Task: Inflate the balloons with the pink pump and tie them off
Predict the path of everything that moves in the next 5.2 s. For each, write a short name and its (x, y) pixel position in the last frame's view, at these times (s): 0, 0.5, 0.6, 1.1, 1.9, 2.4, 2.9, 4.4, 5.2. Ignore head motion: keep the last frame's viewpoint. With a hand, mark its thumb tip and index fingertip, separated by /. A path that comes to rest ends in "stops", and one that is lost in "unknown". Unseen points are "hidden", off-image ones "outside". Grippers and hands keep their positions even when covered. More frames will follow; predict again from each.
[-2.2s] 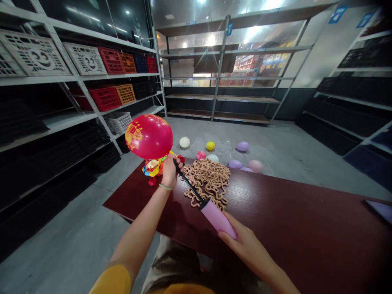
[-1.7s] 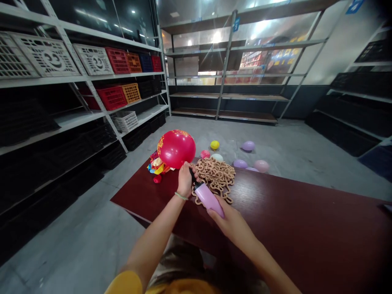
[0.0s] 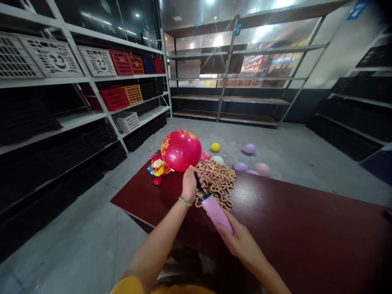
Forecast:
red balloon with gold print: (181, 150) (173, 150) (177, 150) (168, 146) (176, 152) (169, 147) (171, 148) (268, 185) (269, 257)
pink hand pump: (214, 210) (218, 212) (215, 212) (231, 227) (221, 211) (236, 186) (225, 183) (225, 192) (225, 192)
left hand: (194, 164)/(196, 171) (193, 162)/(194, 169) (195, 166)/(196, 173) (190, 157)/(191, 163) (196, 164)/(199, 172) (185, 166)/(189, 170) (190, 173)/(192, 179) (223, 180)/(219, 186) (223, 181)/(220, 184)
right hand: (219, 224)/(217, 207) (223, 224)/(221, 210) (217, 218)/(216, 205) (236, 245)/(234, 224) (227, 229)/(227, 208) (246, 199)/(243, 185) (234, 191)/(230, 181) (231, 180)/(228, 181) (230, 189)/(243, 204)

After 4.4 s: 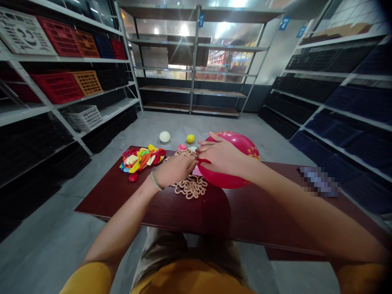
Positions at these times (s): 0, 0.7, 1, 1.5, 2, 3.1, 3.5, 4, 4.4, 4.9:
red balloon with gold print: (230, 160) (232, 211) (228, 213) (220, 155) (170, 142) (177, 148) (199, 148) (213, 166) (213, 177) (212, 187)
piece of beige cord: hidden hidden hidden hidden hidden (197, 163) (182, 152) (185, 150) (193, 142) (190, 152)
left hand: (196, 162)/(194, 169) (195, 163)/(194, 166) (189, 172)/(188, 172) (185, 171)/(183, 172) (164, 162)/(162, 163) (169, 156)/(168, 158) (178, 154)/(179, 158) (182, 158)/(183, 159) (182, 159)/(183, 161) (187, 163)/(189, 162)
right hand: (203, 161)/(201, 163) (202, 168)/(213, 179) (198, 175)/(207, 185) (193, 164)/(189, 165) unknown

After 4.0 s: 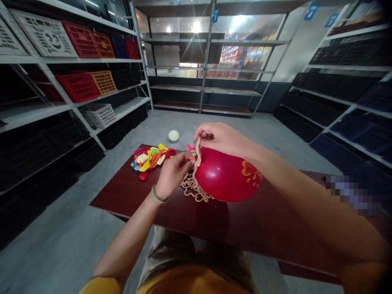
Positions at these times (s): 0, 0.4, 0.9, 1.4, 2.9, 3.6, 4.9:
red balloon with gold print: (228, 171) (228, 183) (226, 194) (221, 196) (224, 141) (210, 126) (213, 162)
piece of beige cord: (198, 153) (207, 144) (203, 154) (204, 158) (207, 149) (209, 156) (216, 166)
left hand: (194, 161)/(195, 162) (194, 162)/(195, 164) (199, 166)/(201, 165) (201, 162)/(201, 161) (201, 144)/(201, 146) (202, 144)/(199, 146) (211, 173)/(214, 172)
right hand: (201, 141)/(197, 143) (214, 134)/(215, 132) (206, 148)/(201, 151) (212, 156)/(206, 161) (219, 155)/(209, 154) (207, 165)/(213, 164) (232, 153)/(230, 161)

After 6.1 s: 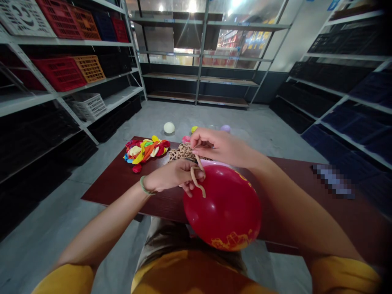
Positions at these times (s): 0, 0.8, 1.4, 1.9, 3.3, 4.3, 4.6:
red balloon with gold print: (222, 205) (221, 204) (220, 203) (221, 200) (211, 154) (219, 184) (213, 180)
piece of beige cord: (197, 167) (199, 171) (207, 160) (203, 154) (203, 173) (193, 171) (189, 168)
left hand: (205, 178)/(202, 181) (199, 174)/(201, 178) (210, 174)/(200, 178) (208, 170)/(197, 179) (199, 166)/(197, 168) (198, 167)/(194, 170) (195, 163)/(191, 165)
right hand: (193, 151)/(193, 151) (209, 171)/(193, 171) (212, 147)/(216, 150) (198, 143)/(208, 148) (224, 167)/(217, 162) (198, 162)/(196, 165) (199, 162)/(200, 166)

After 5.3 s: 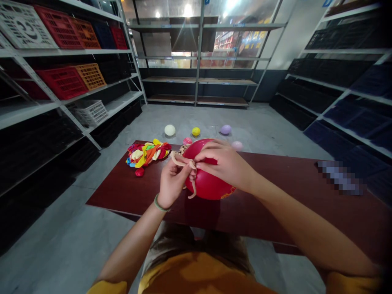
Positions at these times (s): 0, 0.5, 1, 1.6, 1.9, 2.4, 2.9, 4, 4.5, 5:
red balloon with gold print: (209, 169) (214, 178) (208, 165) (209, 156) (211, 159) (215, 160) (219, 150) (218, 126) (225, 123) (193, 133)
piece of beige cord: (190, 167) (194, 163) (199, 163) (199, 161) (201, 160) (205, 162) (200, 151) (203, 162) (216, 158) hidden
left hand: (194, 162)/(191, 164) (196, 162)/(194, 162) (197, 163)/(194, 166) (198, 160)/(195, 164) (197, 161)/(196, 164) (197, 162)/(197, 165) (196, 153)/(195, 155) (203, 167)/(202, 167) (210, 147)/(194, 122) (217, 113)/(209, 107)
right hand: (196, 162)/(196, 165) (205, 158)/(205, 163) (215, 154)/(211, 159) (207, 156)/(204, 159) (217, 152)/(210, 155) (228, 154)/(220, 155) (230, 145)/(223, 132) (226, 145)/(245, 129) (226, 143)/(246, 129) unknown

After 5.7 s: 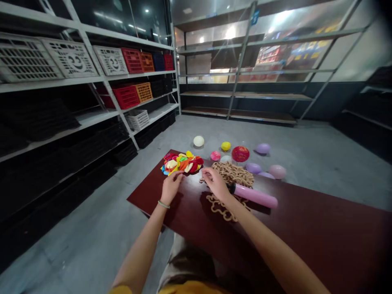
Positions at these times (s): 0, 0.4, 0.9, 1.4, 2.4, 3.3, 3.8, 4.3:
pink hand pump: (250, 194) (250, 194) (250, 194) (250, 194) (250, 194) (244, 192) (245, 195) (237, 202)
uninflated red balloon: (175, 176) (171, 181) (172, 186) (173, 183) (238, 195) (217, 184) (202, 164) (201, 163)
left hand: (183, 175)/(185, 172) (172, 186)/(171, 180) (165, 182)/(170, 181) (168, 181)/(170, 179) (235, 192)/(241, 195) (220, 185)/(217, 186) (204, 169)/(204, 167) (199, 170)/(199, 168)
right hand: (203, 174)/(201, 173) (180, 182)/(176, 179) (176, 187)/(172, 180) (182, 183)/(178, 181) (242, 201)/(241, 199) (250, 192)/(243, 184) (256, 207)/(252, 192) (247, 215)/(237, 197)

